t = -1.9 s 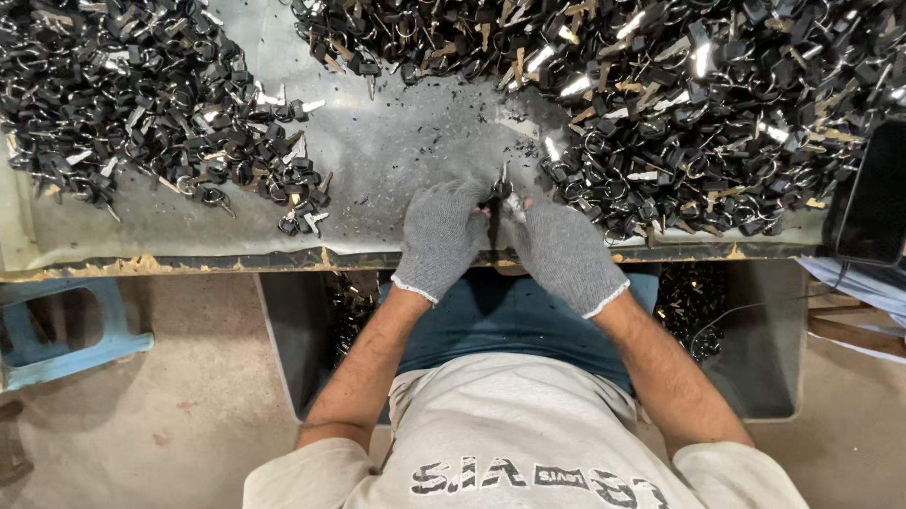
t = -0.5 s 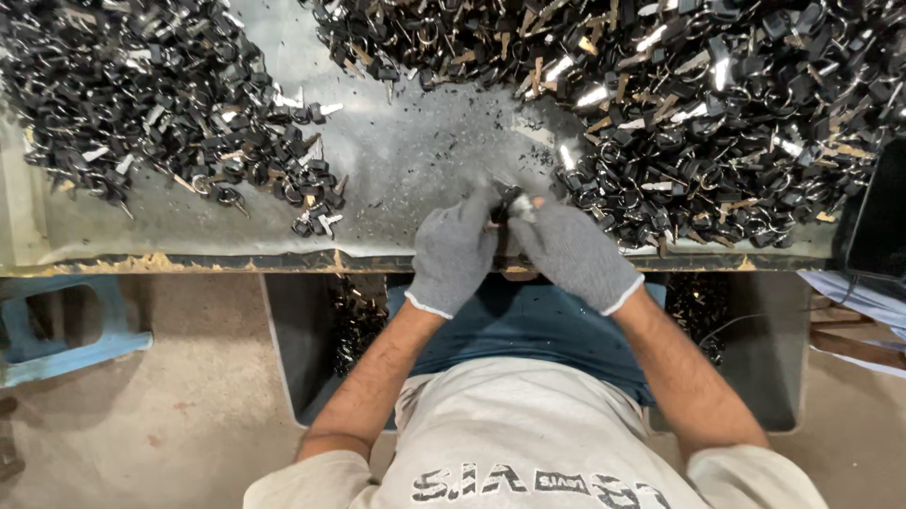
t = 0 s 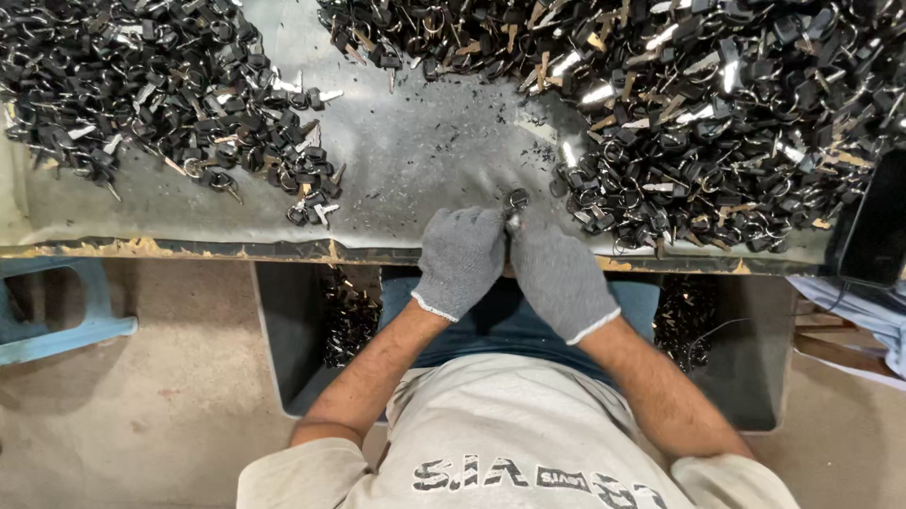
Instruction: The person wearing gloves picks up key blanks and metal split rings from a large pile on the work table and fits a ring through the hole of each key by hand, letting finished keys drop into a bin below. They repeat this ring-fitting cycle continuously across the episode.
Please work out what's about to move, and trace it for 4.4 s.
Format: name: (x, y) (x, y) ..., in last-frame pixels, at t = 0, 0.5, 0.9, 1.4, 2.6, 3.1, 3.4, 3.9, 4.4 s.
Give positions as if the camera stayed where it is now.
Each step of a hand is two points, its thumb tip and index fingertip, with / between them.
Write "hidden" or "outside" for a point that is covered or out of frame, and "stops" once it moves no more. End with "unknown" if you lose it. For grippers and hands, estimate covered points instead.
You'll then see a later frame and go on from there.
small metal hand tool: (512, 222) (526, 218) (527, 228) (524, 216) (518, 216) (513, 223) (531, 227) stops
black-headed keys on a ring: hidden (525, 181) (524, 189) (514, 200) (511, 206) (515, 202) (519, 216) (520, 211) (477, 195)
left hand: (500, 232)/(498, 222) (506, 202)/(506, 181) (509, 203)/(513, 177) (492, 218)/(493, 202) (498, 226)/(501, 211) (493, 226)/(505, 197) (497, 231)/(497, 209) (500, 235)/(498, 225) (472, 206)/(473, 202)
right hand: (518, 234)/(526, 221) (523, 246)/(534, 236) (521, 248)/(543, 245) (517, 237)/(523, 224) (538, 219)/(550, 217) (519, 241)/(534, 231) (538, 251)/(549, 240) (532, 235)/(546, 225) (530, 244)/(550, 204)

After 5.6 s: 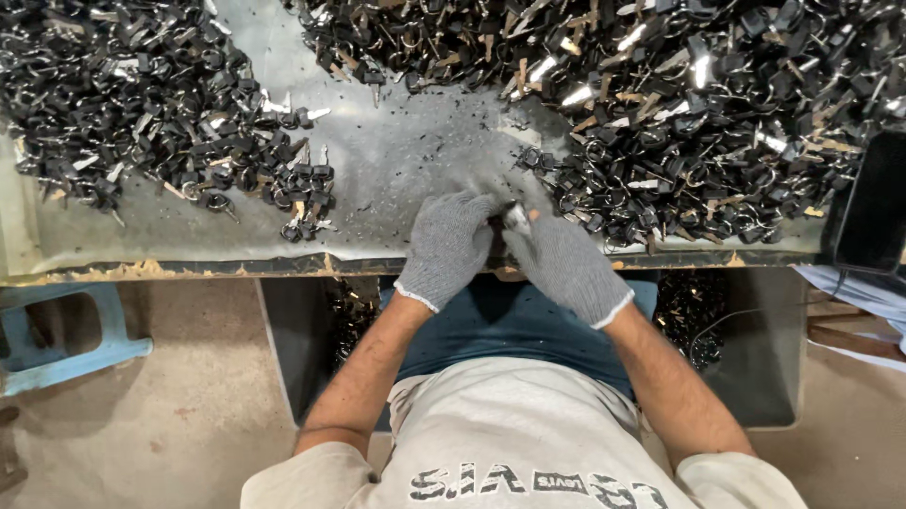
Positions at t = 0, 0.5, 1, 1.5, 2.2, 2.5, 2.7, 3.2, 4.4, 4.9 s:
small metal hand tool: (517, 216) (510, 223) (511, 214) (516, 210) (514, 227) (515, 236) (515, 220) (491, 264) (514, 216) (506, 237)
black-headed keys on a ring: hidden hidden hidden hidden hidden hidden hidden (501, 226) (505, 203) (508, 217)
left hand: (484, 230)/(495, 203) (489, 226)/(493, 215) (491, 230)/(493, 214) (485, 228)/(484, 204) (492, 241)/(488, 228) (488, 228)/(487, 211) (491, 227)/(492, 208) (498, 214)/(531, 192) (484, 237)/(483, 210) (491, 248)/(489, 231)
right hand: (502, 239)/(519, 222) (504, 260)/(534, 198) (517, 231)/(530, 185) (512, 231)/(520, 200) (531, 236)/(542, 220) (538, 252)/(543, 235) (534, 236)/(537, 216) (496, 284)/(505, 272) (513, 236)/(522, 227) (511, 254)/(524, 243)

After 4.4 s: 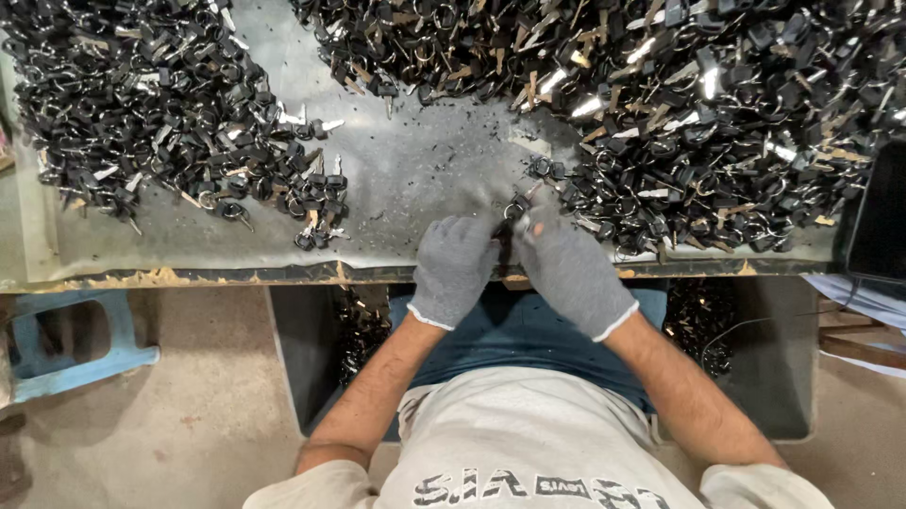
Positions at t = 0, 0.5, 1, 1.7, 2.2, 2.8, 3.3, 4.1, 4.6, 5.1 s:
small metal hand tool: (522, 225) (515, 246) (525, 234) (531, 239) (526, 238) (518, 228) (513, 227) (523, 219) (523, 229) (524, 240)
black-headed keys on a ring: (544, 168) (544, 168) (544, 168) (539, 178) (535, 184) (507, 215) (513, 214) (507, 211) (511, 205) (512, 225)
left hand: (493, 246)/(492, 219) (500, 256)/(498, 240) (499, 250)/(497, 235) (529, 181)/(534, 165) (517, 204)/(516, 175) (492, 236)/(490, 213) (494, 235)/(496, 214) (496, 232)/(495, 213) (489, 243)/(502, 214) (493, 243)/(487, 229)
right hand: (522, 245)/(530, 236) (520, 262)/(533, 252) (535, 246)/(544, 224) (527, 252)/(540, 198) (524, 254)/(547, 193) (511, 250)/(520, 213) (521, 260)/(536, 229) (515, 244)/(517, 229) (517, 274)/(535, 210) (528, 260)/(537, 209)

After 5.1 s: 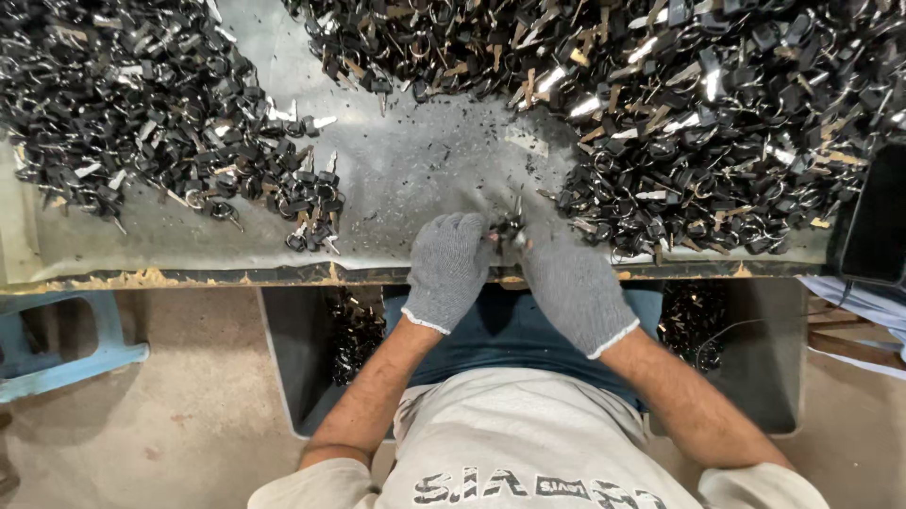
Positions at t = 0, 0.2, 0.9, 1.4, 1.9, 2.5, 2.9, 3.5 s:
small metal hand tool: (520, 239) (509, 241) (501, 254) (510, 230) (513, 229) (516, 228) (518, 227) (538, 237)
black-headed keys on a ring: hidden hidden (495, 207) (503, 208) (496, 203) (513, 213) (511, 220) hidden
left hand: (488, 242)/(482, 228) (494, 251)/(490, 244) (488, 206)/(482, 173) (483, 235)/(484, 216) (481, 233)/(492, 214) (486, 247)/(484, 245) (490, 241)/(483, 243) (281, 137)/(268, 116)
right hand: (524, 259)/(533, 208) (514, 270)/(534, 244) (507, 276)/(517, 262) (510, 246)/(523, 197) (519, 242)/(531, 226) (523, 250)/(532, 238) (518, 254)/(538, 239) (529, 252)/(541, 233)

